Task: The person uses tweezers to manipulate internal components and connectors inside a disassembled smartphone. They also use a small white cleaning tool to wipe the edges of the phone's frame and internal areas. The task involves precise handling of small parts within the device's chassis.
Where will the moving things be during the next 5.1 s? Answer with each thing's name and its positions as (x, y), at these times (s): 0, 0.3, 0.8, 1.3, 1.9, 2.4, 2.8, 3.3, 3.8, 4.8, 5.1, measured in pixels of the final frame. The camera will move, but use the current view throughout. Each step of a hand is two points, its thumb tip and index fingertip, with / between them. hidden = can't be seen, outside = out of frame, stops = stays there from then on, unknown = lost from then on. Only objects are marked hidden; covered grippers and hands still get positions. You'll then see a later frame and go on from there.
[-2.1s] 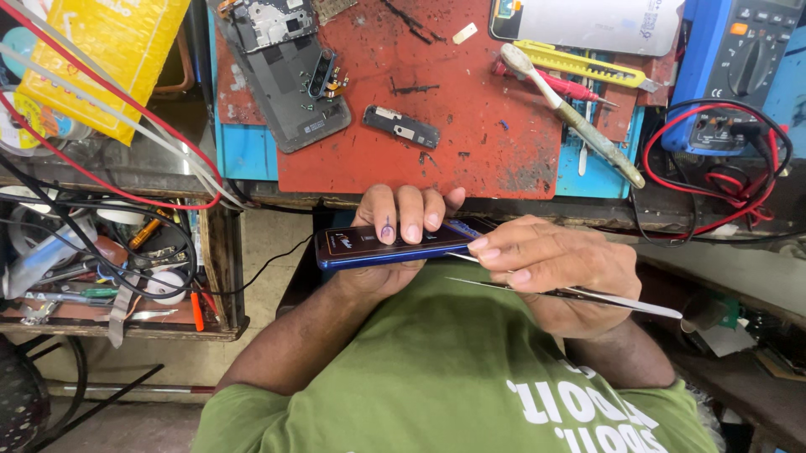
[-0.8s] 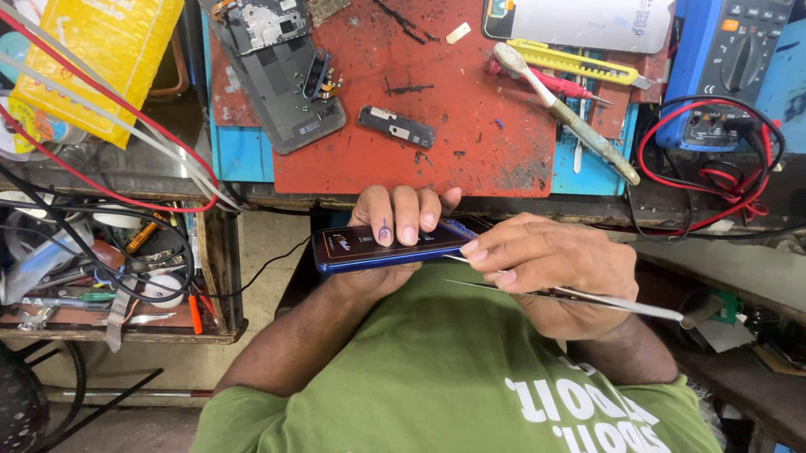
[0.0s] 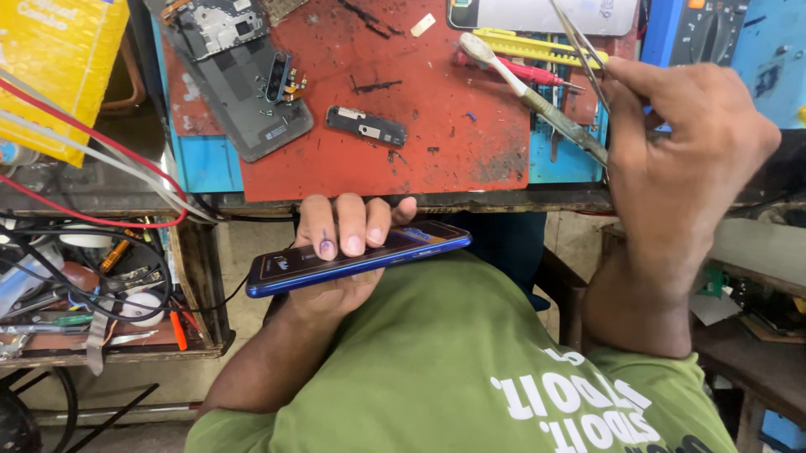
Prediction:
blue smartphone with open back: (359, 258) (366, 244) (369, 243) (371, 239) (373, 242) (372, 243) (372, 243) (371, 240) (370, 241) (361, 205) (361, 177)
metal tweezers: (579, 48) (552, 39) (572, 50) stops
tiny dark phone part: (432, 150) (432, 150) (432, 150) (432, 150) (432, 150) (432, 150) (432, 150) (432, 150) (432, 150) (499, 158) (489, 153)
left hand: (329, 266)/(325, 255) (377, 261)/(339, 238) (389, 258)/(348, 232) (391, 254)/(351, 227) (390, 255)/(351, 231) (387, 257)/(351, 232) (387, 257)/(351, 233) (389, 255)/(352, 230) (386, 255)/(349, 230) (377, 232)/(332, 176) (384, 198)/(308, 129)
right hand: (627, 98)/(619, 68) (592, 100)/(580, 81) (472, 127)/(492, 95) (464, 139)/(480, 106) (479, 169)/(481, 157) (446, 169)/(461, 157) (435, 176)/(437, 154) (439, 173)/(440, 151) (466, 168)/(474, 155) (517, 159)/(542, 135) (503, 160)/(538, 128)

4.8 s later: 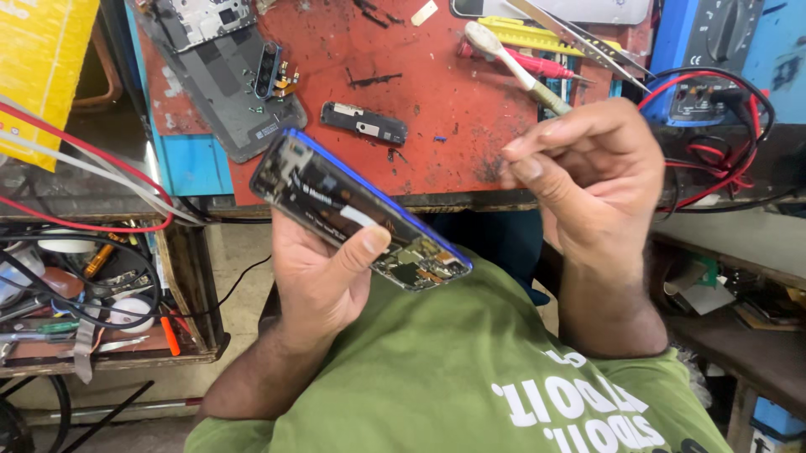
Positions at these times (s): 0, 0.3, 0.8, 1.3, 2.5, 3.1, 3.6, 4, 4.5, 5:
blue smartphone with open back: (360, 209) (361, 181) (377, 179) (376, 194) (373, 204) (381, 189) (380, 189) (383, 180) stops
tiny dark phone part: (510, 164) (498, 156) (492, 163) (462, 195) hidden hidden hidden hidden hidden hidden
left hand: (378, 237)/(329, 179) (386, 203)/(302, 130) (408, 203)/(318, 137) (406, 215)/(321, 155) (408, 226)/(317, 169) (409, 205)/(322, 139) (413, 208)/(328, 141) (412, 199)/(335, 136) (413, 194)/(340, 135) (414, 192)/(340, 135)
right hand: (526, 160)/(554, 136) (511, 161)/(548, 128) (501, 169)/(536, 138) (480, 194)/(504, 153) (458, 224)/(470, 191) (476, 219)/(480, 167) (469, 214)/(470, 191) (468, 202)/(470, 182) (471, 198)/(472, 175) (471, 196)/(471, 172)

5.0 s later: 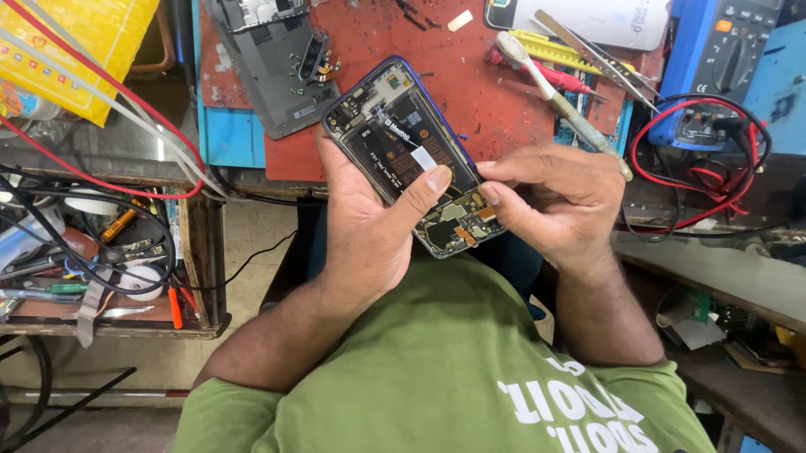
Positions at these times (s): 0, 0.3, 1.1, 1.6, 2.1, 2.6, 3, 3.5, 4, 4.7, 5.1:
blue smartphone with open back: (413, 159) (418, 155) (414, 151) (415, 157) (411, 155) (410, 151) (411, 148) (411, 141) (397, 140) (437, 139) (446, 119)
left hand: (439, 175)/(377, 117) (442, 184)/(393, 119) (447, 180)/(431, 130) (449, 184)/(435, 133) (445, 182)/(426, 133) (441, 176)/(416, 124) (442, 173)/(416, 122) (447, 170)/(421, 121) (445, 175)/(408, 126) (292, 120)/(417, 59) (349, 194)/(387, 54)
right hand: (489, 186)/(492, 164) (496, 177)/(499, 158) (494, 177)/(495, 158) (492, 188)/(494, 165) (488, 188)/(489, 165) (485, 179)/(486, 158) (485, 177)/(484, 156) (493, 172)/(488, 154) (473, 191)/(462, 185) (524, 125)/(509, 113) (502, 175)/(515, 120)

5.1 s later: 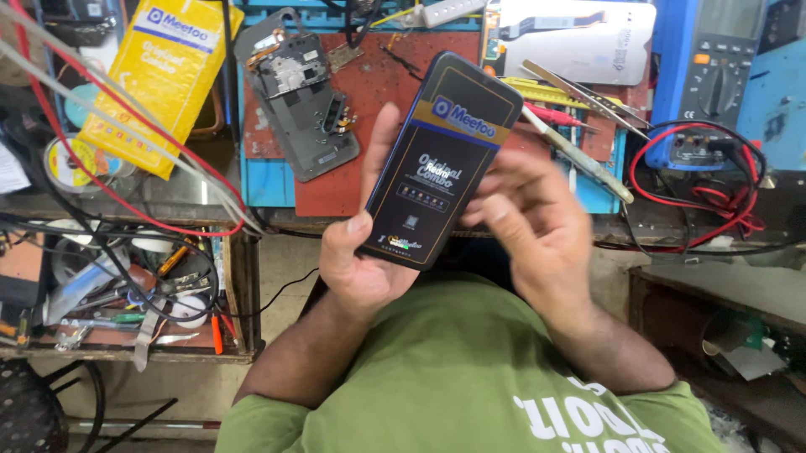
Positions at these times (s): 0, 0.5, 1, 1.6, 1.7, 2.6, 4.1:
blue smartphone with open back: (438, 161) (448, 186) (434, 241) (414, 217) (411, 217) (405, 215) (403, 216)
metal tweezers: (586, 97) (586, 97) (586, 97) (584, 90) (647, 76) (539, 241) (525, 248)
left hand: (361, 222)/(392, 114) (417, 258)/(426, 165) (396, 271)/(419, 207) (434, 226)/(412, 175) stops
right hand: (493, 204)/(501, 158) (465, 257)/(491, 204) (516, 230)/(511, 209) (610, 117)/(615, 102) (620, 123)/(638, 97) (482, 218)/(496, 215) (466, 218)/(482, 217)

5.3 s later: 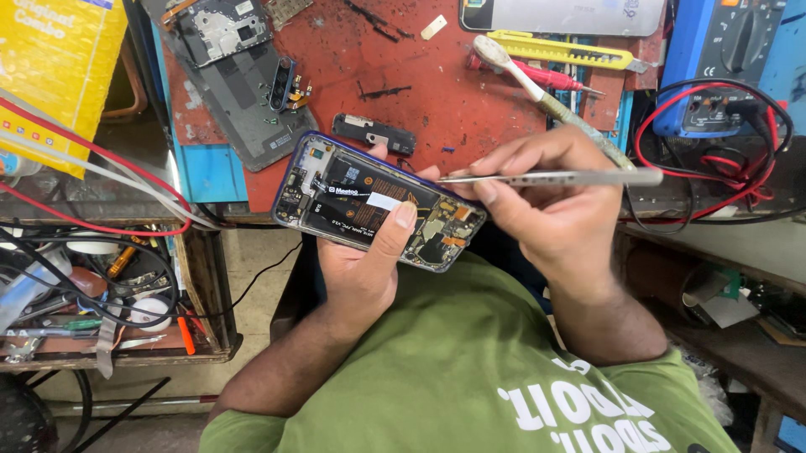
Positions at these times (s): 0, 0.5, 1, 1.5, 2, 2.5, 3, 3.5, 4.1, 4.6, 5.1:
blue smartphone with open back: (379, 201) (377, 208) (379, 207) (378, 206) (378, 205) (376, 207) (381, 219) (386, 217) (380, 211) (379, 199) (383, 205)
metal tweezers: (549, 179) (543, 177) (547, 173) (542, 175) (540, 176) (544, 172) (528, 206) (519, 199) (545, 172) (509, 112) (598, 177)
tiny dark phone part: hidden hidden hidden hidden hidden hidden hidden hidden (462, 181) (466, 154) (470, 126)
left hand: (408, 213)/(380, 148) (403, 222)/(380, 157) (404, 219)/(381, 155) (401, 219)/(377, 154) (401, 218)/(378, 151) (402, 220)/(381, 152) (414, 239)/(395, 175) (420, 237)/(405, 174) (407, 226)/(385, 159) (401, 212)/(373, 148) (407, 217)/(382, 154)
right hand: (485, 187)/(515, 175) (483, 191)/(509, 174) (487, 185)/(516, 170) (482, 186)/(514, 171) (481, 187)/(509, 172) (485, 183)/(517, 168) (466, 221)/(455, 204) (463, 212)/(471, 211) (475, 182)/(482, 188) (482, 123)/(508, 126) (560, 180)/(577, 152)

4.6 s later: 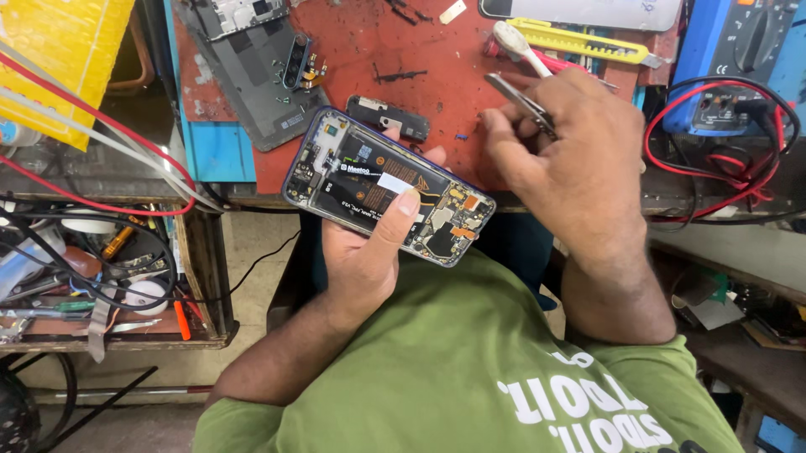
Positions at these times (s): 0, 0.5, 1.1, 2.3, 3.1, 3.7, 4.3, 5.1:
blue smartphone with open back: (388, 187) (392, 194) (386, 195) (385, 191) (386, 190) (385, 190) (386, 186) (415, 291)
metal tweezers: (523, 103) (613, 168) (531, 234) (531, 235) (538, 222) (524, 232) (525, 237) (692, 180)
tiny dark phone part: (481, 142) (486, 114) stops
left hand: (411, 201)/(384, 136) (416, 207)/(392, 142) (413, 214)/(388, 146) (412, 210)/(390, 140) (415, 209)/(389, 138) (413, 208)/(388, 140) (416, 204)/(390, 136) (428, 287)/(434, 220)
right hand: (495, 113)/(520, 118) (574, 170)/(592, 143) (481, 208)/(499, 204) (482, 206)/(500, 205) (491, 200)/(509, 199) (474, 203)/(487, 206) (473, 204)/(490, 201) (640, 165)/(683, 153)

